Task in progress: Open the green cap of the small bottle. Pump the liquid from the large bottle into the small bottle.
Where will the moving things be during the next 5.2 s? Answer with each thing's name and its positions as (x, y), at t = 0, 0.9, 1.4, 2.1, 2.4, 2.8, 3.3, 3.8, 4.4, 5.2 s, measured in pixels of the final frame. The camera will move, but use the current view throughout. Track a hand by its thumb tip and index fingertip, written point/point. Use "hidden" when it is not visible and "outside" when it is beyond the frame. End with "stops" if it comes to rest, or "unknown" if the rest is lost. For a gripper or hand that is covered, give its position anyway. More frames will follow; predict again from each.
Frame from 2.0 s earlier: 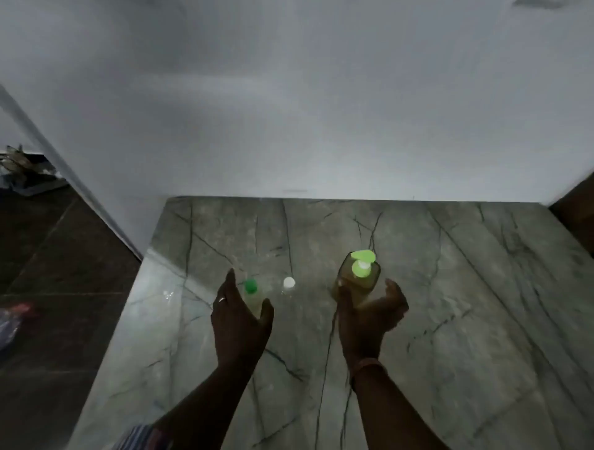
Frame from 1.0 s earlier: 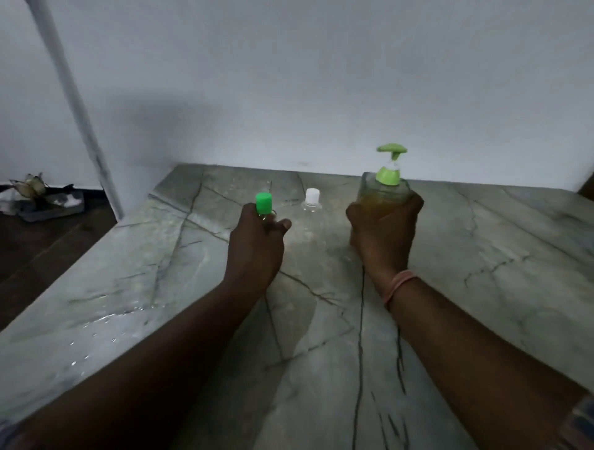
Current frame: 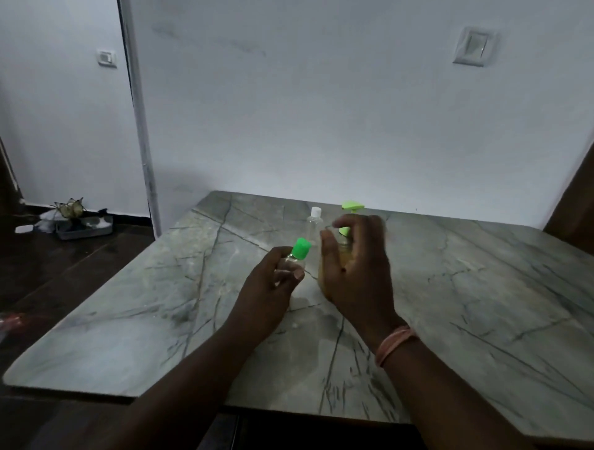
small clear plastic bottle: (290, 268) (265, 267) (267, 266) (260, 256) (262, 254) (244, 236) (246, 241) (291, 241) (298, 221) (298, 226)
small green cap: (301, 248) (279, 244) (285, 249) (283, 245) (291, 241) (273, 260) (272, 259) (272, 259) (272, 259) hidden
large bottle of amber liquid with green pump: (342, 257) (342, 257) (342, 257) (342, 257) (342, 257) (342, 257) (342, 257) (348, 257) (329, 254) (327, 260)
left hand: (300, 268)/(301, 255) (282, 273)/(266, 255) (276, 277)/(268, 256) (270, 266)/(273, 243) (269, 261)/(271, 252) (253, 242)/(258, 238) (257, 240)/(257, 234) (305, 245)/(306, 225) (304, 230)/(302, 214) (297, 225)/(306, 219)
right hand: (321, 232)/(337, 222) (265, 238)/(270, 236) (270, 246)/(271, 236) (282, 250)/(274, 232) (291, 245)/(286, 230) (268, 260)/(273, 254) (267, 232)/(270, 227) (344, 179)/(333, 210) (314, 164)/(307, 204) (309, 185)/(313, 202)

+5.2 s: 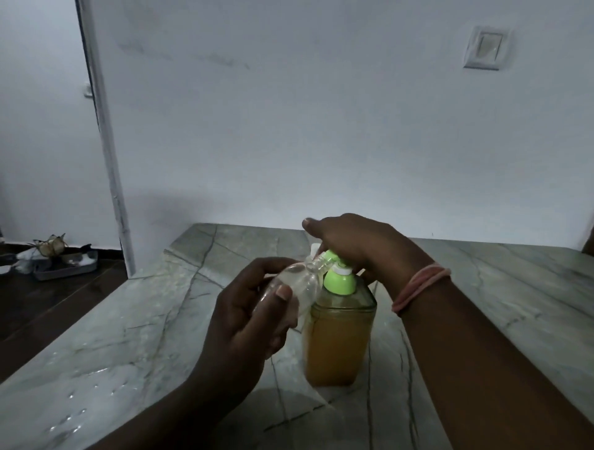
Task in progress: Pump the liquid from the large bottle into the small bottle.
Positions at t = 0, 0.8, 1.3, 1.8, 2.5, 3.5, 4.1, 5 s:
small clear plastic bottle: (291, 289) (286, 287) (284, 288) (285, 286) (285, 284) (287, 286) (284, 289) (279, 289)
left hand: (289, 287)/(303, 273) (269, 273)/(299, 279) (266, 271)/(296, 273) (267, 271)/(296, 271) (267, 273)/(294, 271) (271, 273)/(298, 277) (269, 274)/(297, 276) (256, 274)/(296, 285)
right hand: (305, 219)/(312, 240) (302, 217)/(314, 239) (303, 221)/(309, 240) (307, 218)/(313, 235) (303, 204)/(315, 240) (328, 217)/(331, 241) (317, 227)/(335, 241) (315, 229)/(333, 244)

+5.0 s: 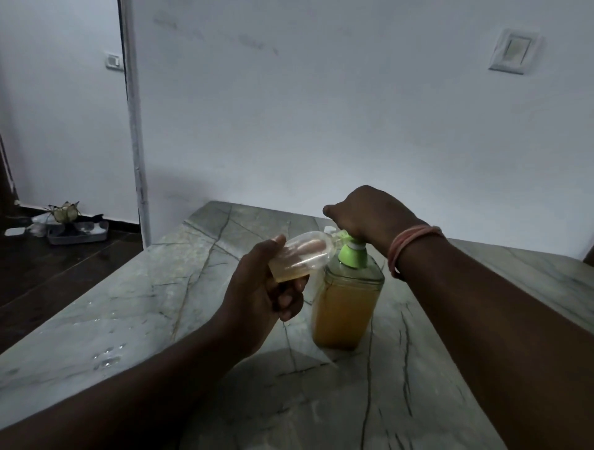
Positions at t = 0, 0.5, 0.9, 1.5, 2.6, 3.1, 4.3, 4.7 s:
left hand: (283, 241)/(316, 255) (287, 241)/(312, 256) (291, 241)/(315, 253) (291, 241)/(316, 250) (298, 244)/(320, 248) (296, 241)/(319, 251) (289, 243)/(317, 256) (295, 241)/(319, 250)
right hand: (333, 210)/(348, 225) (330, 210)/(342, 225) (331, 208)/(347, 223) (327, 204)/(344, 220) (335, 205)/(345, 213) (333, 204)/(345, 214) (332, 211)/(343, 219) (332, 211)/(345, 223)

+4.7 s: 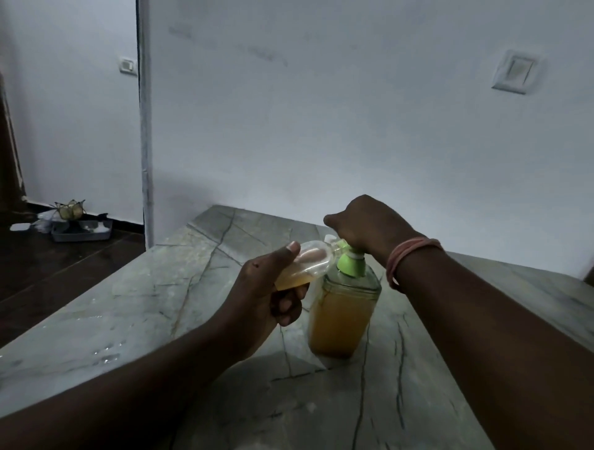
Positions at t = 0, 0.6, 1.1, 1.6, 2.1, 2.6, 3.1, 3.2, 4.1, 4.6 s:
right hand: (333, 220)/(345, 232) (329, 215)/(344, 223) (333, 212)/(346, 219) (332, 210)/(347, 220) (330, 211)/(345, 219) (332, 211)/(348, 222) stops

